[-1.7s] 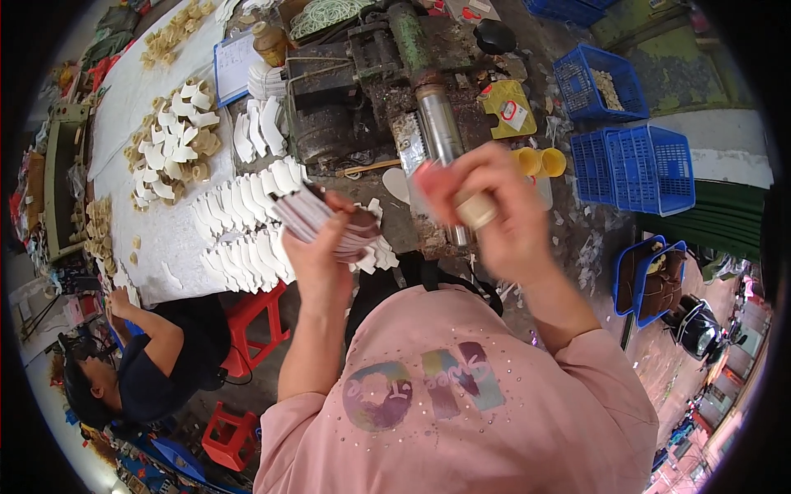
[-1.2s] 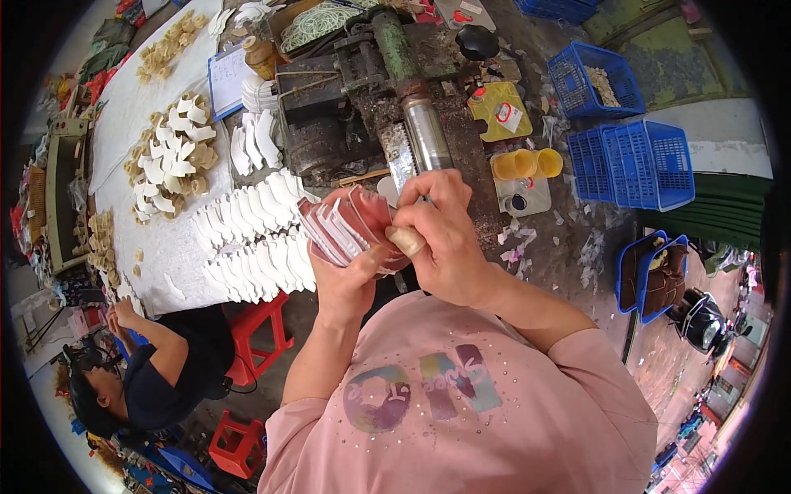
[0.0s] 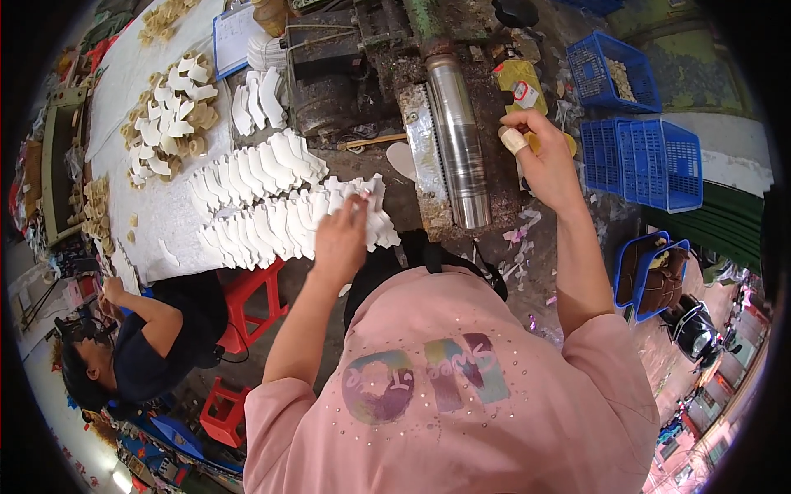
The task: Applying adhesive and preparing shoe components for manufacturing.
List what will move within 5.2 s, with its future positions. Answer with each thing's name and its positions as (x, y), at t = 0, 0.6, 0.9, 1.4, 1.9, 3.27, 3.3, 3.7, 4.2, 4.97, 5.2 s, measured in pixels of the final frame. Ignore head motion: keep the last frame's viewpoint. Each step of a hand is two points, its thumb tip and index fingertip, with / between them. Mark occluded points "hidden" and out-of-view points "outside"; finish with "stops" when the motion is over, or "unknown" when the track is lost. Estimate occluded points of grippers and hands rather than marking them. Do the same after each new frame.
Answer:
stack of white and pink shoe pieces: (358, 222) (348, 222) (336, 211) (338, 185) (387, 195) (336, 192) (337, 193) (352, 185) (377, 193) (315, 237) (313, 205)
curved white and pink shoe piece: hidden hidden (391, 205) (509, 126) (431, 168) hidden hidden hidden hidden (340, 214) (340, 214)
curved white and pink shoe piece: hidden hidden hidden hidden hidden (374, 184) (375, 184) (495, 122) (427, 171) (316, 215) (316, 215)
left hand: (354, 239)/(362, 206) (364, 250)/(358, 200) (386, 246)/(357, 158) (369, 206)/(351, 158) (390, 224)/(392, 169) (392, 216)/(367, 147) (396, 218)/(371, 147) (376, 201)/(359, 155) (385, 221)/(382, 171) (328, 264)/(320, 228) (357, 234)/(341, 173)
right hand: (509, 136)/(506, 122) (511, 153)/(507, 136) (398, 212)/(396, 197) (526, 122)/(537, 115) (514, 133)/(509, 119) (389, 203)/(393, 187) (391, 202)/(397, 188) (519, 128)/(520, 124) (508, 142)/(507, 127) (503, 142)/(502, 128) (393, 207)/(389, 183)

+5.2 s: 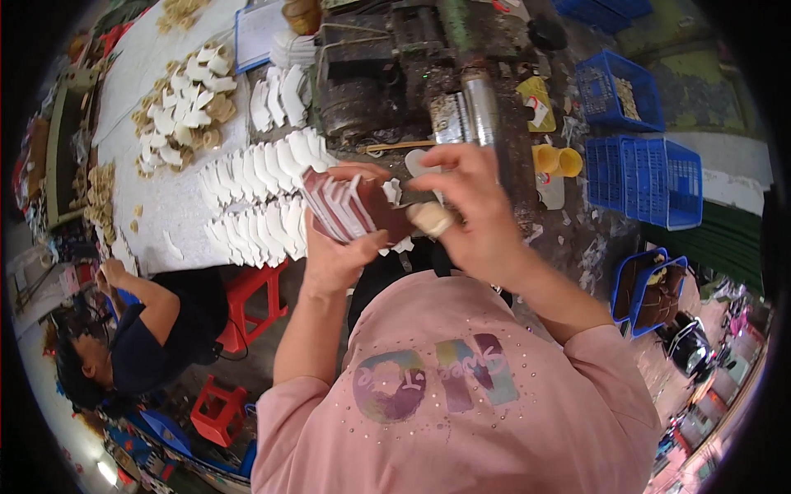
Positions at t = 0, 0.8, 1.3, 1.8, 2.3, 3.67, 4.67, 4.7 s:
stack of white and pink shoe pieces: (342, 206) (452, 207) (302, 213) (324, 264) (345, 205) (295, 255) (356, 192) (357, 189)
curved white and pink shoe piece: (384, 212) (511, 169) (324, 178) (322, 224) stops
curved white and pink shoe piece: hidden hidden hidden hidden (380, 198) (310, 224) hidden hidden
left hand: (386, 236)/(370, 177) (441, 228)/(459, 168) (308, 227)/(300, 192) (322, 283)/(326, 253) (399, 231)/(361, 149) (297, 268)/(301, 235) (412, 212)/(377, 149) (413, 211)/(377, 150)
right hand: (420, 212)/(419, 189) (533, 159)/(526, 156) (525, 155)/(525, 144) (525, 144)/(524, 132) (398, 213)/(398, 194) (537, 143)/(531, 127) (414, 199)/(420, 189) (418, 198)/(425, 190)

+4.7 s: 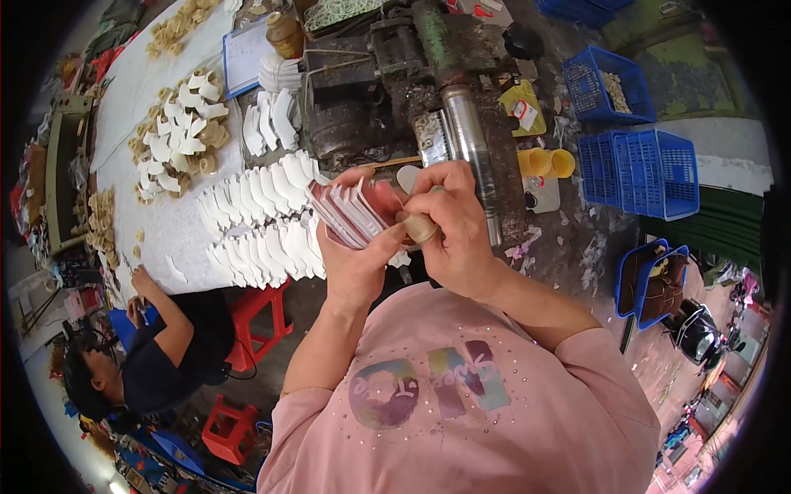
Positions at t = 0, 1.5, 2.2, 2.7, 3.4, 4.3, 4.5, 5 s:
stack of white and pink shoe pieces: (349, 212) (292, 284) (337, 223) (429, 215) (267, 268) (315, 228) (332, 217) (445, 213)
curved white and pink shoe piece: (386, 203) (289, 251) stops
curved white and pink shoe piece: hidden hidden (377, 209) (511, 167) (271, 244) hidden hidden hidden
curved white and pink shoe piece: hidden hidden hidden hidden hidden (353, 218) (370, 206) (501, 176)
left hand: (402, 231)/(366, 173) (292, 303)/(292, 278) (391, 241)/(351, 178) (421, 235)/(430, 180) (271, 278)/(264, 250) (371, 251)/(343, 182) (383, 235)/(348, 177) (433, 239)/(446, 184)
right hand: (407, 217)/(413, 209) (524, 147)/(520, 127) (392, 228)/(392, 217) (529, 163)/(525, 161) (524, 149)/(517, 135) (370, 237)/(363, 221) (391, 221)/(389, 215) (515, 172)/(509, 168)

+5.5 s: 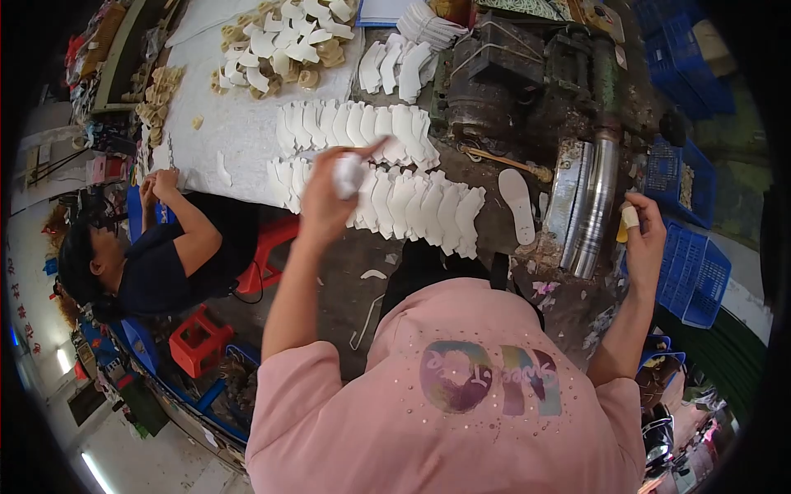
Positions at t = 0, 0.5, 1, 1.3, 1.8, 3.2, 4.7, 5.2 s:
stack of white and pink shoe pieces: (349, 174) (314, 227) (443, 189) (471, 190) (458, 185) (300, 221) (452, 177) (520, 209)
curved white and pink shoe piece: (377, 148) (326, 191) stops
curved white and pink shoe piece: hidden hidden (447, 197) (458, 188) (599, 191) (307, 188) stops
curved white and pink shoe piece: hidden hidden hidden hidden hidden hidden (618, 195) (558, 211)
left hand: (353, 191)/(349, 155) (309, 243)/(316, 218) (479, 236)/(482, 176) (517, 235)/(509, 170) (482, 207)/(473, 163) (295, 236)/(301, 212) (476, 201)/(468, 158) (511, 242)/(524, 194)
right hand: (626, 209)/(624, 196) (628, 199)/(631, 183) (479, 221)/(485, 200) (501, 218)/(510, 208) (635, 210)/(639, 206) (628, 194)/(630, 179) (638, 208)/(642, 207) (628, 215)/(626, 201)

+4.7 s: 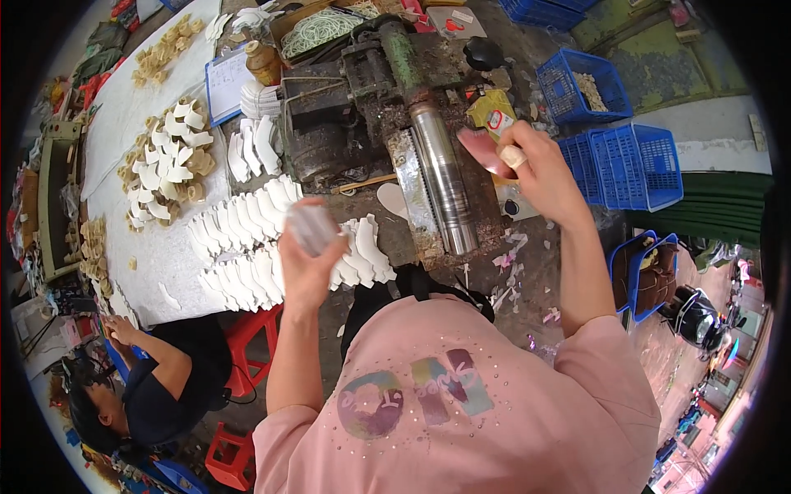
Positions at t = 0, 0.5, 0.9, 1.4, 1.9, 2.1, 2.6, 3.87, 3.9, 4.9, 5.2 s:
stack of white and pink shoe pieces: (313, 227) (386, 222) (210, 296) (238, 319) (237, 269) (286, 239) (315, 231) (301, 215) (313, 216) (205, 299) (228, 315)
curved white and pink shoe piece: (483, 152) (428, 202) (219, 276) (230, 282) hidden hidden hidden hidden hidden hidden hidden
curved white and pink shoe piece: hidden hidden hidden hidden (284, 270) (327, 241) (351, 217) (472, 157) (475, 157) (221, 281) (218, 282)
left hand: (342, 236)/(319, 204) (392, 254)/(383, 207) (220, 301)/(207, 282) (239, 330)/(238, 311) (260, 280)/(244, 238) (315, 260)/(307, 201) (350, 236)/(338, 197) (340, 217)/(325, 194) (344, 223)/(328, 199) (211, 308)/(202, 284) (232, 323)/(231, 300)
right hand: (503, 152)/(506, 148) (506, 163)/(497, 151) (504, 153)/(499, 139) (510, 150)/(507, 135) (391, 227)/(379, 211) (332, 277)/(327, 243) (361, 248)/(356, 227) (481, 165)/(488, 160) (487, 161)/(498, 154) (507, 143)/(503, 125) (514, 149)/(509, 129)

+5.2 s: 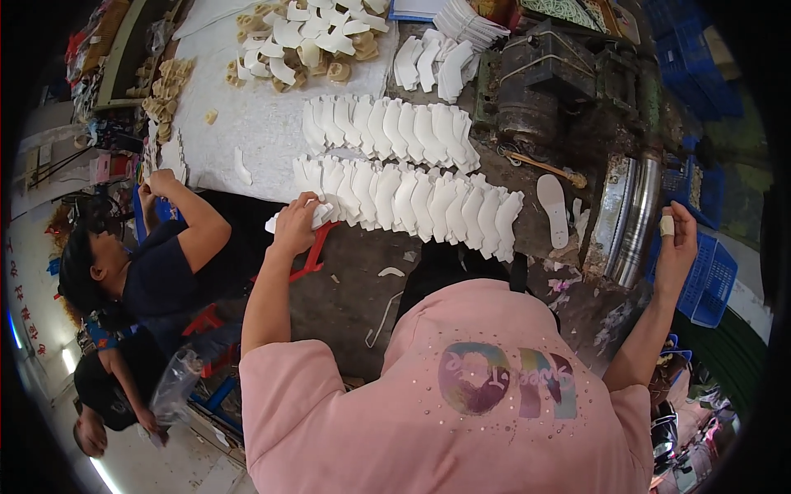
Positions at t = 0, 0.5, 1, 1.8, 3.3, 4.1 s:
stack of white and pink shoe pieces: (309, 217) (363, 172) (559, 216) (589, 240) (519, 183) (584, 211)
curved white and pink shoe piece: hidden hidden (587, 213) (609, 222) hidden hidden
curved white and pink shoe piece: hidden hidden hidden hidden (546, 194) (603, 206)
left hand: (309, 228)/(320, 203) (393, 198)/(390, 157) (597, 244)/(572, 173) (578, 258)/(603, 215) (557, 222)/(545, 166) (614, 239)/(600, 176)
right hand: (668, 219)/(672, 202) (629, 232)/(636, 211) (583, 231)/(594, 225) (649, 218)/(648, 206) (547, 220)/(556, 200) (598, 227)/(609, 220)

